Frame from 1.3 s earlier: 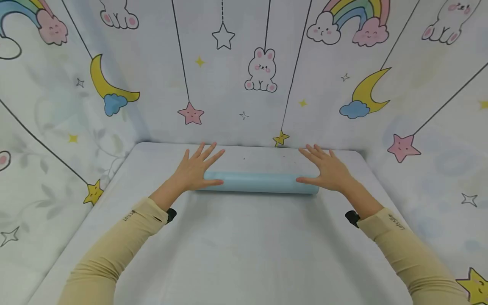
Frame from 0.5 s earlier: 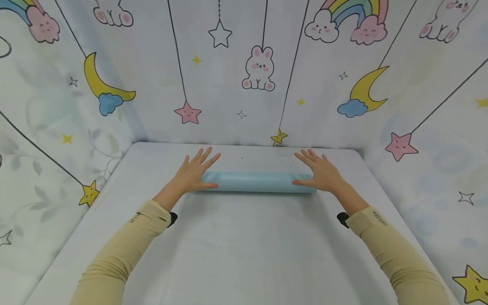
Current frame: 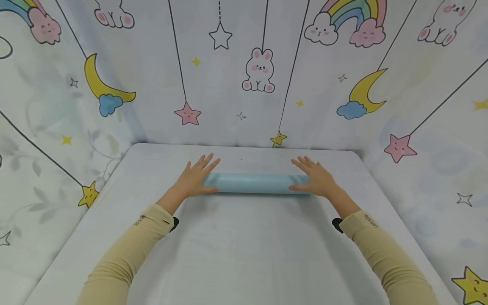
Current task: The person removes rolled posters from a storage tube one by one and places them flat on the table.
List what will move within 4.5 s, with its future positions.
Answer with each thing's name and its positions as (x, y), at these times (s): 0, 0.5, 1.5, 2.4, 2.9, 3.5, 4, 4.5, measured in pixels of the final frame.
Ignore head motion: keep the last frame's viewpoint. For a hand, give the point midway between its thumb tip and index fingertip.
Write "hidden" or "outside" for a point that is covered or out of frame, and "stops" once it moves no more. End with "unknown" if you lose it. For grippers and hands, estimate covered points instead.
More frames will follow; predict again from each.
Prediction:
light blue storage tube: (253, 184) (253, 184) (253, 184) (253, 184) (252, 184) (253, 185) (254, 189) (256, 193)

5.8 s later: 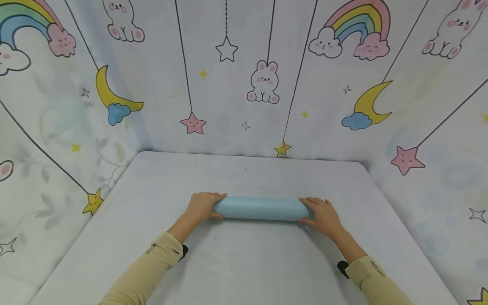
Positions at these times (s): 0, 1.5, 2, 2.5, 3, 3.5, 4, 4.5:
light blue storage tube: (263, 209) (273, 214) stops
left hand: (226, 208) (234, 214) stops
right hand: (302, 212) (312, 217) (315, 218) (311, 217) (287, 216) (272, 216) stops

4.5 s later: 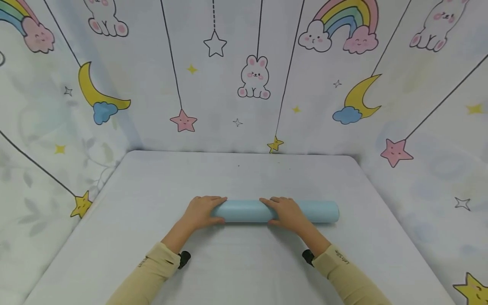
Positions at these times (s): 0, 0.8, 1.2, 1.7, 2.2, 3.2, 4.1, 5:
light blue storage tube: (268, 211) (267, 211) (267, 211) (267, 211) (267, 211) (283, 211) (302, 212) (310, 213)
white-backed printed poster: hidden hidden hidden hidden hidden (208, 210) (217, 210) (220, 209)
left hand: (226, 211) (200, 208) (198, 211) (198, 209) (198, 210) (191, 208) (186, 207) (183, 205)
right hand: (266, 213) (265, 213) (265, 213) (266, 213) (266, 213) (281, 213) (299, 214) (308, 215)

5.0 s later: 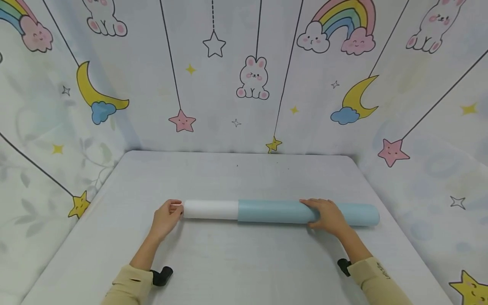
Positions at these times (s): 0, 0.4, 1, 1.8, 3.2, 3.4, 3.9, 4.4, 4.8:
light blue storage tube: (309, 213) (308, 213) (308, 213) (309, 212) (324, 213) (330, 214) (334, 211) (334, 200) (336, 193)
left hand: (182, 205) (200, 201) (225, 211) (238, 212) (225, 217) stops
right hand: (306, 214) (306, 213) (306, 214) (306, 214) (322, 214) (328, 214) (330, 210) (327, 197) (329, 188)

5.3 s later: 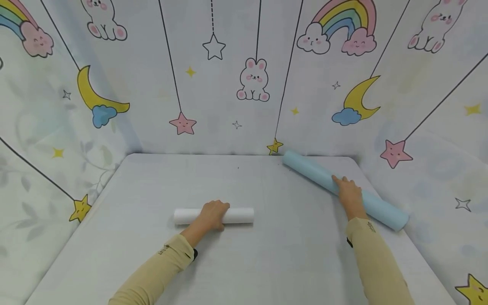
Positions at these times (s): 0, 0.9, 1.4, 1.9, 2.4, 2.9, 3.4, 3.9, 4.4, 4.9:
white-backed printed poster: (213, 216) (214, 216) (216, 216) (220, 215) (228, 215) (236, 216) (239, 215) (244, 215) stops
left hand: (226, 222) (225, 222) (227, 223) (231, 221) (238, 221) (248, 220) (248, 220) (237, 219) (231, 216) (232, 222)
right hand: (340, 184) (342, 184) (318, 189) (289, 200) (267, 213) (254, 218) (255, 217) (264, 217) (268, 215) (268, 208)

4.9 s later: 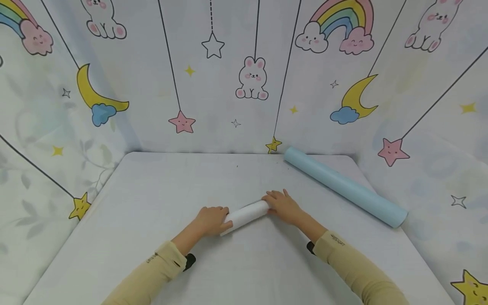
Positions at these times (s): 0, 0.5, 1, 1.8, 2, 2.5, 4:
left hand: (231, 220) (240, 236) (245, 241) (248, 210) (244, 214) (239, 225) (232, 224)
right hand: (266, 206) (256, 198) (248, 199) (242, 205) (242, 207) (239, 216) (248, 221)

